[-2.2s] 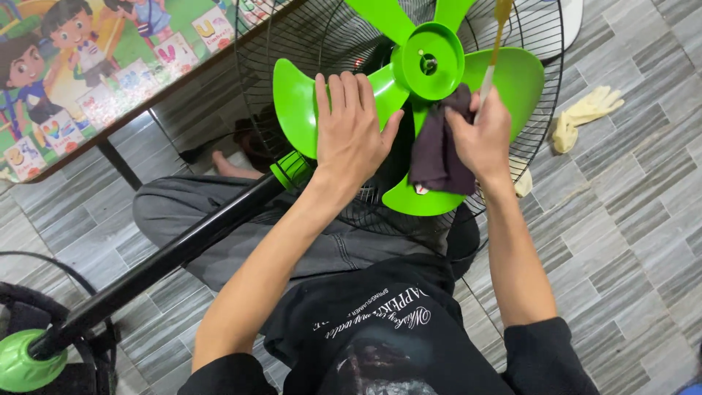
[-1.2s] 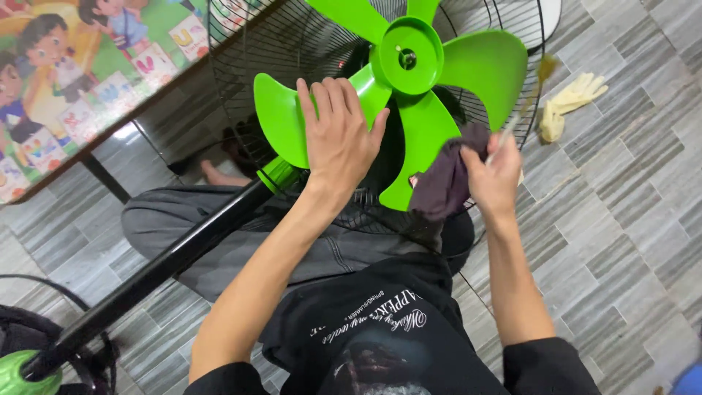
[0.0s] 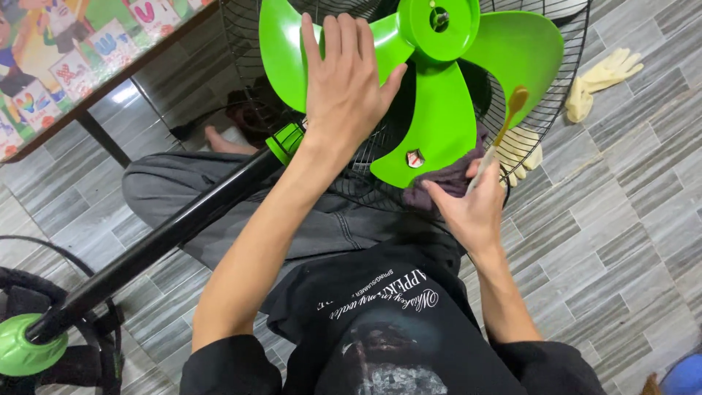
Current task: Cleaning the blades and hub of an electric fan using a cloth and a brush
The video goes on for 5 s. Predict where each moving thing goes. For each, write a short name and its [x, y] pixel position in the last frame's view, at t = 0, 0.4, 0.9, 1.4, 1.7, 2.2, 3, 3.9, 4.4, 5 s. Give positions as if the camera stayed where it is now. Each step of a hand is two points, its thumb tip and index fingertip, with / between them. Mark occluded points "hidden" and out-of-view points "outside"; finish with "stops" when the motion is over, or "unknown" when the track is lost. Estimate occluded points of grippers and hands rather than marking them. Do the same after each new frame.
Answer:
dark purple cloth: [444, 182] [445, 178] [447, 180] [440, 113] [441, 184] [454, 146] [477, 167] [483, 128] [477, 153] [481, 151]
small brush with white and amber handle: [497, 140] [509, 145] [533, 142] [502, 23] [496, 141] [527, 57] [554, 145] [584, 80] [572, 119] [577, 111]
green five-blade fan rotor: [439, 20] [436, 14] [429, 7] [429, 18] [431, 18] [431, 23] [425, 13] [417, 6] [425, 10] [427, 11]
left hand: [401, 64]/[353, 21] [401, 63]/[350, 22] [396, 60]/[342, 19] [394, 63]/[345, 18] [397, 61]/[346, 19] [398, 74]/[350, 37] [411, 115]/[356, 76] [423, 122]/[369, 82] [406, 122]/[365, 72] [408, 123]/[367, 73]
right hand: [428, 185]/[470, 168] [437, 181]/[477, 166] [458, 178]/[490, 168] [452, 71]/[473, 70] [456, 186]/[476, 180] [467, 115]/[477, 92] [487, 165]/[513, 169] [512, 96]/[537, 107] [506, 131]/[526, 143] [508, 126]/[529, 135]

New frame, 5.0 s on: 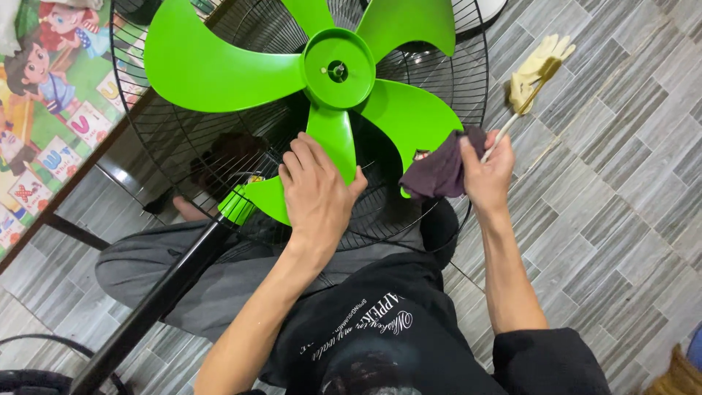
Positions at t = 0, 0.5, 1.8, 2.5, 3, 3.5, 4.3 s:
dark purple cloth: [440, 169] [426, 141] [371, 240] [254, 185] [333, 138] [314, 199] [339, 143]
small brush with white and amber handle: [519, 111] [455, 60] [484, 285] [399, 129] [404, 134] [401, 124] [415, 127]
left hand: [357, 166]/[302, 138] [349, 167]/[295, 127] [383, 285]/[382, 260] [308, 188]/[279, 190] [338, 141]/[332, 147] [313, 225]/[294, 216] [339, 136]/[341, 133]
right hand: [459, 139]/[481, 143] [423, 106]/[450, 99] [411, 330]/[427, 315] [380, 171]/[402, 180] [380, 171]/[402, 184] [379, 164]/[404, 175] [392, 160]/[415, 175]

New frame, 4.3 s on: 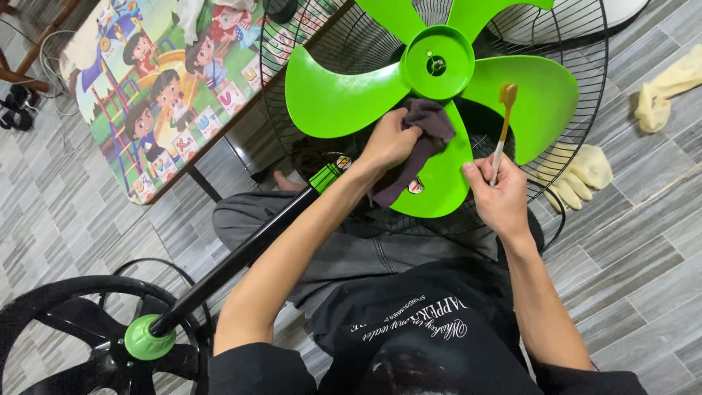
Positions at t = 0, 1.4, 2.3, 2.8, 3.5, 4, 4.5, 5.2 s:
dark purple cloth: [419, 140] [310, 129] [379, 137] [332, 108] [344, 127] [355, 140] [342, 156] [349, 184]
small brush with white and amber handle: [501, 137] [460, 50] [462, 35] [450, 106] [452, 90] [428, 108] [417, 104] [401, 175]
green five-blade fan rotor: [437, 66] [446, 56] [460, 61] [442, 64] [444, 55] [450, 47] [446, 55] [453, 56]
left hand: [421, 134]/[424, 132] [285, 128]/[298, 105] [392, 140]/[401, 138] [313, 82]/[329, 79] [337, 109]/[343, 108] [332, 116]/[348, 129] [317, 148]/[343, 134] [320, 184]/[347, 154]
right hand: [468, 166]/[489, 186] [441, 112]/[475, 94] [429, 103]/[479, 79] [461, 106]/[497, 113] [459, 103]/[508, 124] [431, 128]/[471, 151] [423, 124]/[459, 150] [403, 192]/[435, 221]

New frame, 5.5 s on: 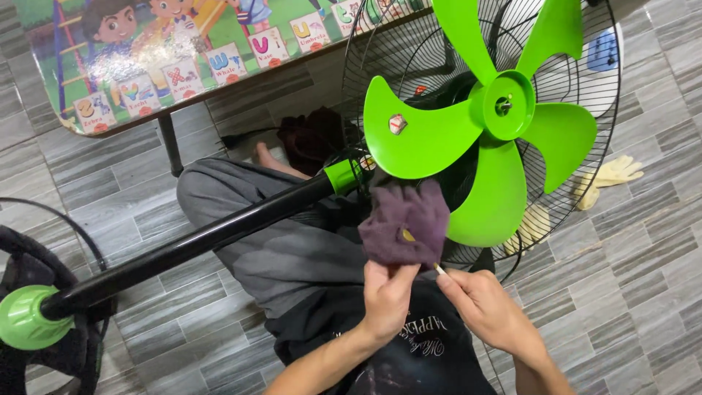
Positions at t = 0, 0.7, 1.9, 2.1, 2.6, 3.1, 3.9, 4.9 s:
dark purple cloth: [405, 224] [369, 180] [387, 131] [391, 125] [408, 169] [420, 144] [385, 150] [442, 148]
small brush with white and amber handle: [434, 264] [542, 149] [501, 80] [495, 82] [488, 99] [488, 94] [477, 96] [499, 73]
green five-blade fan rotor: [503, 105] [503, 105] [497, 113] [493, 114] [491, 120] [491, 118] [481, 119] [492, 107]
left hand: [418, 261]/[420, 248] [381, 192]/[384, 187] [403, 159]/[394, 159] [420, 161]/[407, 158] [420, 230]/[422, 199] [467, 172]/[454, 167] [372, 141]/[373, 139] [458, 136]/[461, 141]
right hand: [443, 280]/[456, 304] [545, 177]/[546, 207] [471, 125]/[505, 122] [469, 122]/[503, 117] [491, 125]/[500, 123] [499, 118]/[504, 119] [488, 116]/[492, 118] [493, 103]/[499, 112]

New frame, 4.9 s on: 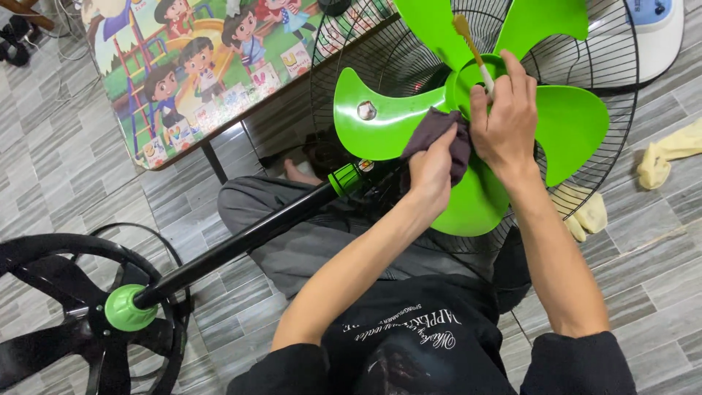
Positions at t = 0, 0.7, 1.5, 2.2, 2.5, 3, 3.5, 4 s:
dark purple cloth: [435, 143] [384, 147] [396, 133] [346, 140] [357, 107] [378, 171] [389, 188] [369, 174]
small brush with white and amber handle: [476, 57] [482, 53] [484, 59] [477, 64] [482, 60] [475, 60] [474, 63] [463, 70]
green five-blade fan rotor: [482, 92] [483, 91] [481, 95] [474, 98] [480, 96] [476, 97] [471, 101] [467, 99]
left hand: [449, 129]/[456, 132] [361, 122]/[366, 116] [432, 165]/[421, 174] [372, 171]/[368, 176] [384, 112]/[368, 113] [421, 191]/[437, 187] [365, 179]/[390, 183] [367, 164]/[364, 158]

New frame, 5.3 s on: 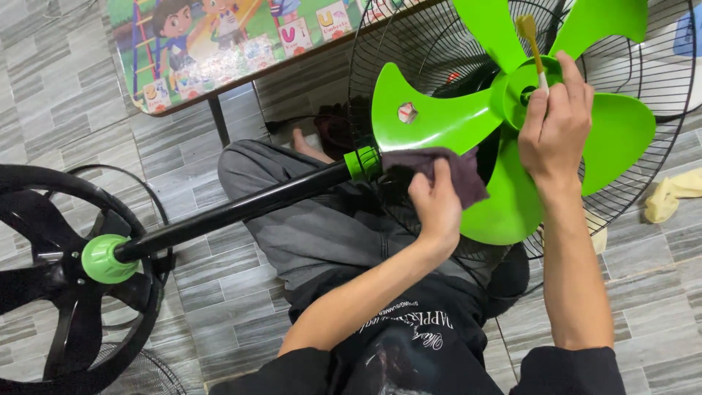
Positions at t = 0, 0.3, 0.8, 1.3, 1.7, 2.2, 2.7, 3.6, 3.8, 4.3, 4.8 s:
dark purple cloth: [439, 173] [432, 164] [414, 132] [425, 129] [445, 118] [409, 124] [423, 109] [406, 107] [410, 110] [428, 77] [398, 82]
small brush with white and amber handle: [537, 59] [541, 53] [541, 60] [537, 62] [536, 62] [545, 62] [546, 60] [556, 57] [552, 60] [563, 57] [548, 47]
green five-blade fan rotor: [529, 97] [530, 93] [531, 98] [529, 100] [532, 99] [536, 103] [537, 102] [544, 100] [541, 100] [548, 98] [532, 92]
left hand: [441, 164]/[451, 179] [426, 150]/[441, 156] [440, 167]/[443, 140] [484, 162]/[475, 151] [491, 115]/[491, 98] [411, 144]/[431, 119] [489, 122]/[493, 97] [411, 125]/[424, 108] [422, 137]/[438, 117] [494, 99]/[510, 70] [406, 102]/[416, 80]
right hand: [538, 92]/[539, 96] [540, 91]/[542, 98] [541, 95]/[542, 100] [539, 97]/[538, 106] [536, 101]/[540, 112] [544, 100]/[542, 114] [545, 96]/[542, 116] [555, 94]/[543, 113] [551, 94]/[542, 111] [553, 94]/[548, 115] [541, 87]/[535, 109]

